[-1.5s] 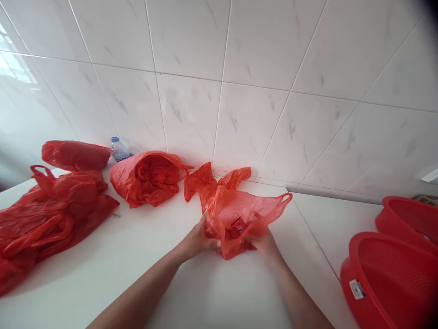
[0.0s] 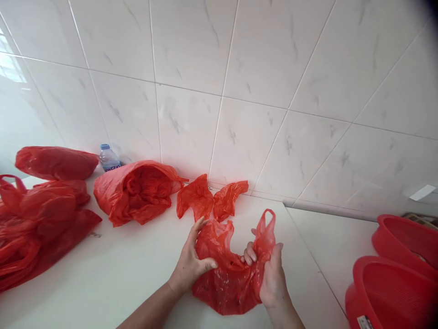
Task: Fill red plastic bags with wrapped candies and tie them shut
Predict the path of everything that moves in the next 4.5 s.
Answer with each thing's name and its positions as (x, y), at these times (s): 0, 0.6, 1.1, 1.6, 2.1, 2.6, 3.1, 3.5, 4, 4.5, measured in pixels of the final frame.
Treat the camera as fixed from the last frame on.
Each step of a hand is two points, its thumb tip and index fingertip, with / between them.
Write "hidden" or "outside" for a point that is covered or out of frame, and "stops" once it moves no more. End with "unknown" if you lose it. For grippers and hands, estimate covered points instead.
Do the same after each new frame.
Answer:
red plastic bag with candies: (229, 279) (224, 292) (229, 300) (226, 305) (233, 303) (247, 289) (261, 277) (260, 279) (247, 284) (161, 286)
left hand: (219, 260)/(204, 220) (213, 244)/(213, 246) (236, 279)/(230, 248) (224, 252)/(232, 257) (230, 270)/(242, 267) (227, 277)/(243, 273) (238, 301)/(247, 312) (246, 312)/(247, 287) (243, 317)/(245, 272) (141, 302)/(149, 293)
right hand: (279, 243)/(254, 237) (229, 269)/(230, 241) (236, 250)/(235, 261) (233, 266)/(227, 266) (241, 259)/(233, 253) (261, 243)/(256, 239) (287, 247)/(280, 241) (283, 244)/(280, 241) (237, 270)/(234, 271) unknown

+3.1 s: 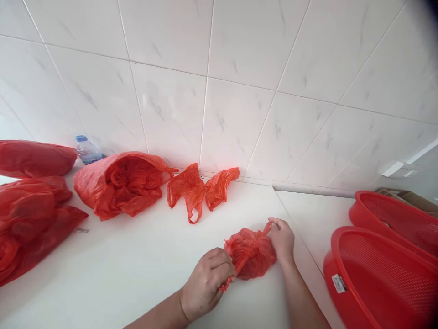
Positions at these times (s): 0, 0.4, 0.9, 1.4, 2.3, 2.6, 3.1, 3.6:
red plastic bag with candies: (250, 253) (249, 255) (238, 260) (155, 271) hidden hidden hidden hidden
thin red plastic bag: (219, 187) (219, 187) (219, 187) (219, 187) (219, 187) (223, 196) (216, 211) (221, 205)
left hand: (229, 274)/(237, 283) (237, 283)/(237, 262) (234, 288)/(236, 250) (135, 286)/(142, 278) (197, 252)/(210, 235) (204, 225)/(212, 211) (201, 230)/(212, 223) (205, 224)/(209, 226)
right hand: (274, 225)/(269, 220) (271, 223)/(269, 220) (229, 249)/(226, 250) unknown

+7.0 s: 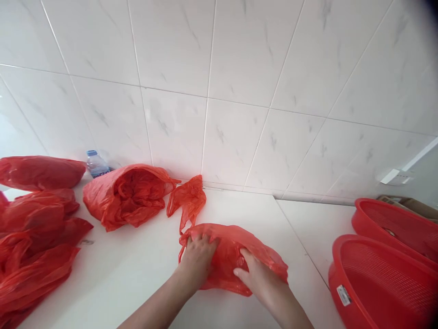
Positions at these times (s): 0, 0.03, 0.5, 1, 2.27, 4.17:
thin red plastic bag: (229, 259) (229, 259) (235, 271) (231, 271) (230, 262) (236, 260)
left hand: (205, 265)/(219, 240) (206, 267)/(221, 240) (213, 289)/(222, 276) (224, 287)/(226, 246) (218, 261)/(224, 260) unknown
right hand: (238, 271)/(234, 256) (238, 271)/(234, 256) (253, 261)/(248, 252) (252, 272)/(244, 241) (242, 260)/(233, 259) (237, 250)/(236, 237)

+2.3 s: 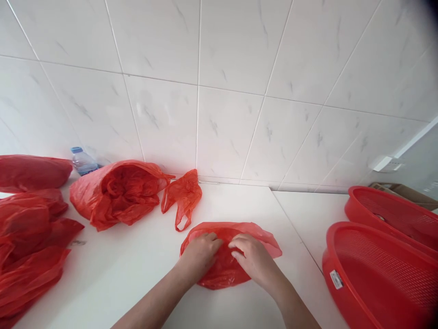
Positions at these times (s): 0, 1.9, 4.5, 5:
thin red plastic bag: (227, 254) (232, 252) (240, 241) (256, 274)
right hand: (238, 252)/(229, 252) (233, 242)/(232, 230) unknown

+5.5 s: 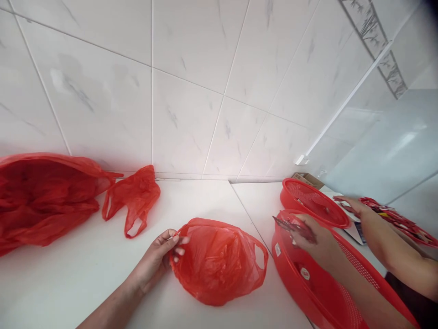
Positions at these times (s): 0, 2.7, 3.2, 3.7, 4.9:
handful of wrapped candies: (294, 228) (215, 257) stops

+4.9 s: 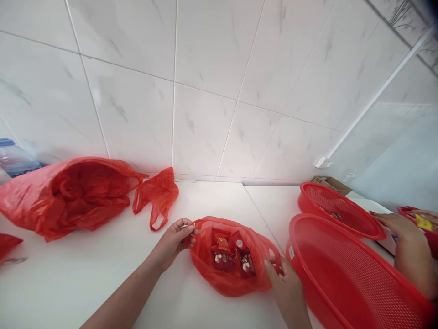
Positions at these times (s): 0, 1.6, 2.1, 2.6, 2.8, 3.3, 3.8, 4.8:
thin red plastic bag: (233, 257) (207, 248) (199, 260) (197, 273) (199, 277) (205, 274) (200, 275) (209, 277)
left hand: (195, 227)/(191, 229) (189, 233)/(190, 231) (187, 233)/(191, 237) (201, 245)/(194, 245) (201, 246)/(196, 244) (205, 257)/(200, 225) (186, 235)/(199, 229) (201, 257)/(209, 247)
right hand: (265, 259)/(268, 255) (237, 213)/(230, 218) (225, 223)/(210, 227) (190, 260)/(191, 249) (196, 242)/(197, 243) (205, 232)/(204, 239) (212, 235)/(196, 241) (204, 260)/(200, 251)

